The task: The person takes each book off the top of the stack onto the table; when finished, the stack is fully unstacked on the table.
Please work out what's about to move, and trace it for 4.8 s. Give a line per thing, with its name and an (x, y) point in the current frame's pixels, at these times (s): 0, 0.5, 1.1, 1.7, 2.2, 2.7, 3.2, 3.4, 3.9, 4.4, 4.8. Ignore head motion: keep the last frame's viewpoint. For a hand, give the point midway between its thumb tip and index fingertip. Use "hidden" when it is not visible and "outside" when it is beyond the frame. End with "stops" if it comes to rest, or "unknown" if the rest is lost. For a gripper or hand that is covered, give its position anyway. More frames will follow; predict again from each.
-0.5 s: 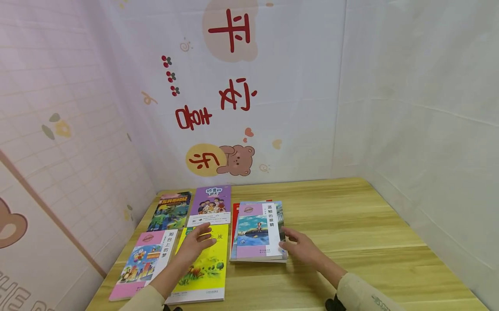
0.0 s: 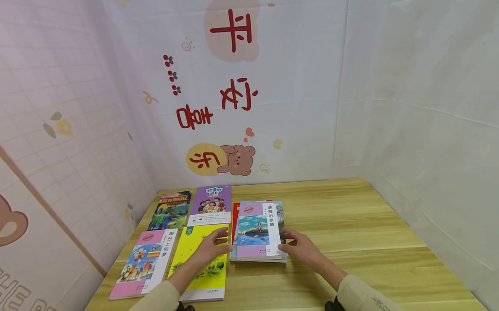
pink book with whale cover: (258, 230) (258, 230) (259, 228) (260, 227) (262, 227) (264, 226) (265, 225) (268, 222) (278, 213) (297, 195) (305, 195)
left hand: (230, 240) (236, 248) (240, 247) stops
right hand: (280, 240) (280, 243) (279, 243) (281, 244) (282, 241) (286, 238) (288, 231) (290, 230) (298, 219) (316, 201) (321, 199)

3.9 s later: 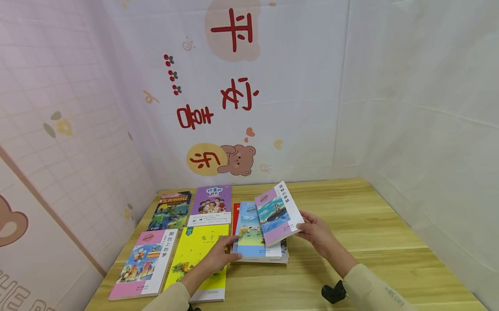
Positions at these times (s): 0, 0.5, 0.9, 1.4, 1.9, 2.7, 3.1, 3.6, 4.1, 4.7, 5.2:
pink book with whale cover: (279, 213) (298, 195) (306, 195) (300, 194) stops
light blue book with field cover: (254, 232) (254, 232) (254, 232) (254, 232) (254, 232) (254, 232) (254, 232) (261, 229) (264, 228) (264, 230) (268, 232)
right hand: (299, 220) (317, 202) (321, 200) (316, 200) (319, 197) (290, 222) (286, 236) (285, 238) (286, 240) stops

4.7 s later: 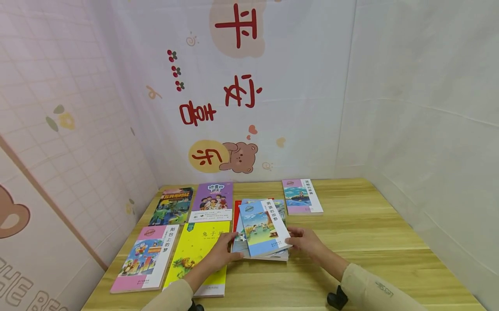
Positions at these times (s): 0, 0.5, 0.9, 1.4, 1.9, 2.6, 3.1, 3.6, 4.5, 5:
light blue book with field cover: (264, 228) (268, 229) (268, 230) (270, 229) (269, 227) (280, 215) (296, 204) (314, 194) (341, 193) (337, 190)
right hand: (286, 238) (289, 238) (291, 238) (293, 235) (291, 232) (301, 219) (316, 209) (332, 199) (358, 197) (360, 195)

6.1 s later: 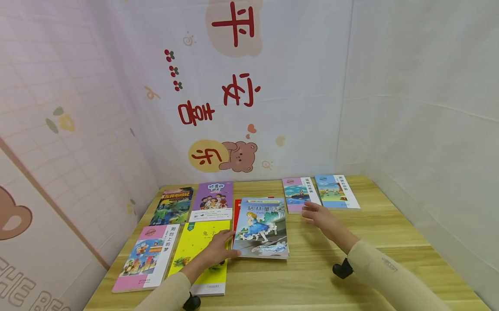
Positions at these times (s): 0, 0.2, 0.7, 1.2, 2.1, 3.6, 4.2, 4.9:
fairy tale book with girl in blue dress: (261, 227) (261, 227) (261, 227) (261, 227) (265, 228) (270, 227) (277, 229) (296, 227)
right hand: (304, 209) (297, 216) (291, 230) (287, 233) (287, 234) (293, 232) (301, 231) (321, 229)

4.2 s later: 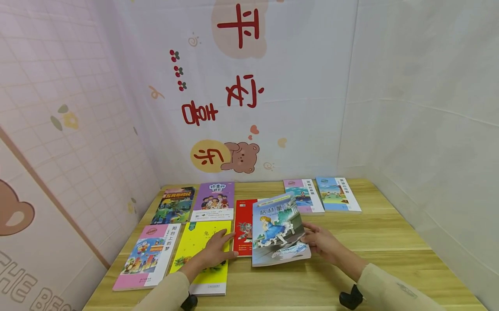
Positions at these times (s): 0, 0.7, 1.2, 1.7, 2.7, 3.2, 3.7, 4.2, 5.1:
fairy tale book with girl in blue dress: (279, 230) (298, 228) (320, 232) (326, 247) stops
right hand: (302, 232) (322, 231) (347, 234) (353, 250) (341, 231) (315, 229) (295, 230) (285, 233) (285, 231)

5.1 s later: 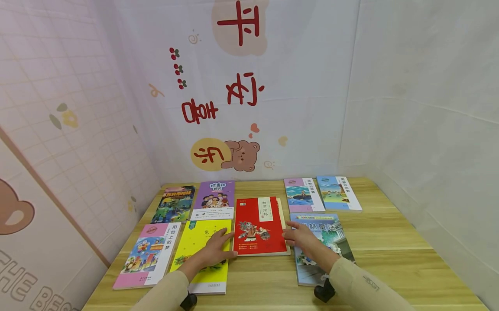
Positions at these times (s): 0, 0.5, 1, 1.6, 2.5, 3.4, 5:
red book: (260, 225) (260, 225) (259, 224) (262, 222) (273, 222) (292, 222) hidden
right hand: (285, 230) (283, 226) (278, 226) (281, 225) (293, 225) (317, 227) unknown

